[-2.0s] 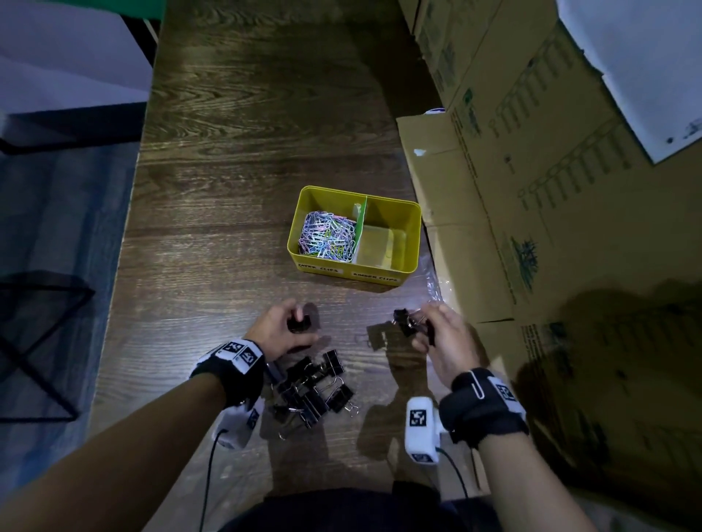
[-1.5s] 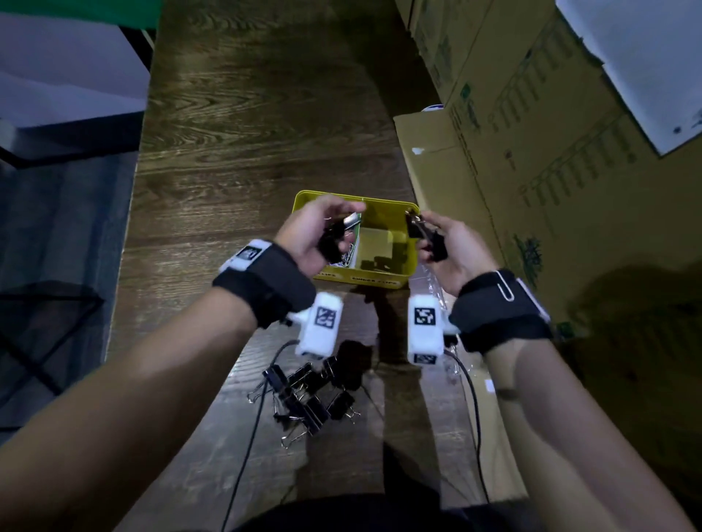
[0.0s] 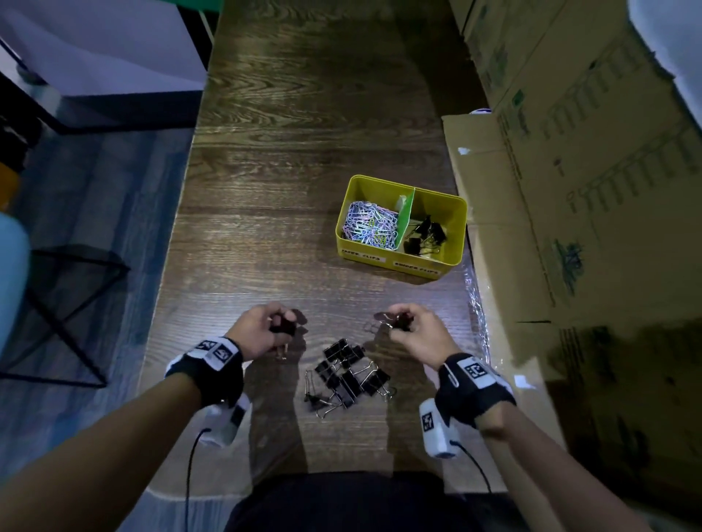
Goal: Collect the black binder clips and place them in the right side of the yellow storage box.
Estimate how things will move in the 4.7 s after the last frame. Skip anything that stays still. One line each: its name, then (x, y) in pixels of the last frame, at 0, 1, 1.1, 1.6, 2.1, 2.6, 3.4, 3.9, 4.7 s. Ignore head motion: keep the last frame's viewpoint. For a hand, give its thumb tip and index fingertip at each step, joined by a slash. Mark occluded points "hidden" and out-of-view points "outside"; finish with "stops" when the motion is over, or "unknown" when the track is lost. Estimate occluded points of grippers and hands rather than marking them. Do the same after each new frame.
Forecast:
black binder clip: (283, 328) hidden hidden (327, 321) (439, 224) hidden hidden hidden hidden
bunch of black binder clips: (399, 321) (361, 348) (360, 347) (402, 317) (498, 250) hidden hidden hidden hidden
bunch of black binder clips: hidden hidden hidden (334, 384) (334, 384) (334, 384) (334, 384) (344, 363) (342, 356)
bunch of black binder clips: hidden hidden hidden (369, 380) (369, 380) (369, 380) (369, 380) (365, 371) (399, 350)
left hand: (289, 343)/(292, 325) (340, 352)/(349, 329) (342, 353)/(350, 331) (333, 337)/(324, 324) (438, 235)/(449, 227) (435, 245)/(435, 241) (298, 393)/(352, 353) (334, 360)/(357, 339) (346, 377)/(356, 343)
right hand: (388, 335)/(386, 316) (359, 353)/(364, 351) (358, 351)/(363, 349) (399, 323)/(397, 298) (491, 240)/(496, 209) (443, 195)/(452, 182) (362, 370)/(354, 330) (363, 387)/(363, 351) (393, 356)/(385, 349)

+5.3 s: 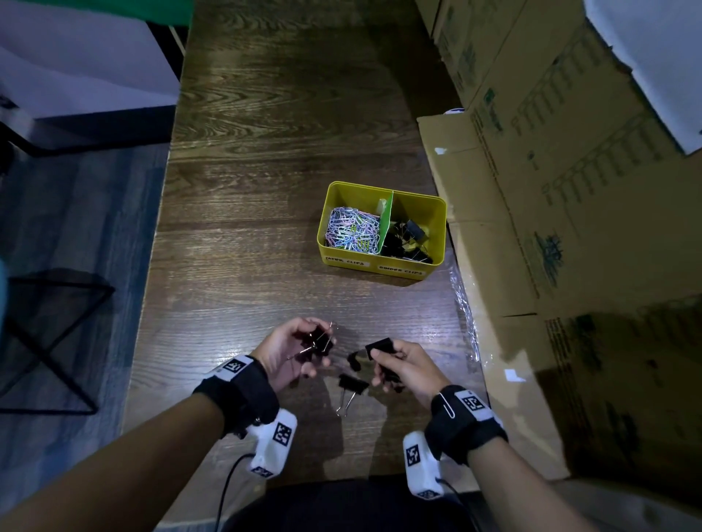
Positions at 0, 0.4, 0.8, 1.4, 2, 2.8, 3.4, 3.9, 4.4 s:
bunch of black binder clips: (315, 344) (321, 382) (320, 367) (318, 346) (430, 215) hidden hidden hidden hidden
bunch of black binder clips: (384, 358) (383, 344) (395, 346) (416, 332) (452, 210) hidden hidden hidden hidden
black binder clip: (352, 385) (352, 385) (354, 385) (335, 327) hidden hidden hidden hidden hidden
left hand: (317, 328)/(330, 328) (355, 374)/(373, 335) (366, 400)/(358, 364) (331, 334)/(338, 328) (432, 229)/(432, 215) (371, 294)/(380, 296) (343, 335)/(351, 340) (336, 336)/(344, 342) (332, 340)/(340, 346)
right hand: (371, 353)/(369, 355) (379, 343)/(374, 342) (392, 348)/(382, 346) (406, 328)/(403, 327) (449, 194)/(439, 202) (400, 226)/(401, 227) (389, 231)/(393, 231) (383, 236)/(380, 226) (378, 245)/(372, 239)

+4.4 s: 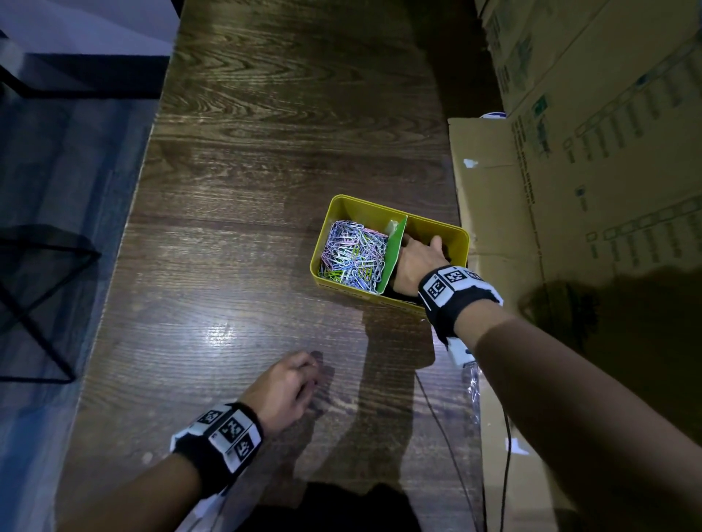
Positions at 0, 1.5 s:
left hand: (314, 384)/(323, 389) (285, 421)/(301, 416)
right hand: (382, 272)/(377, 261) (360, 235)/(359, 225)

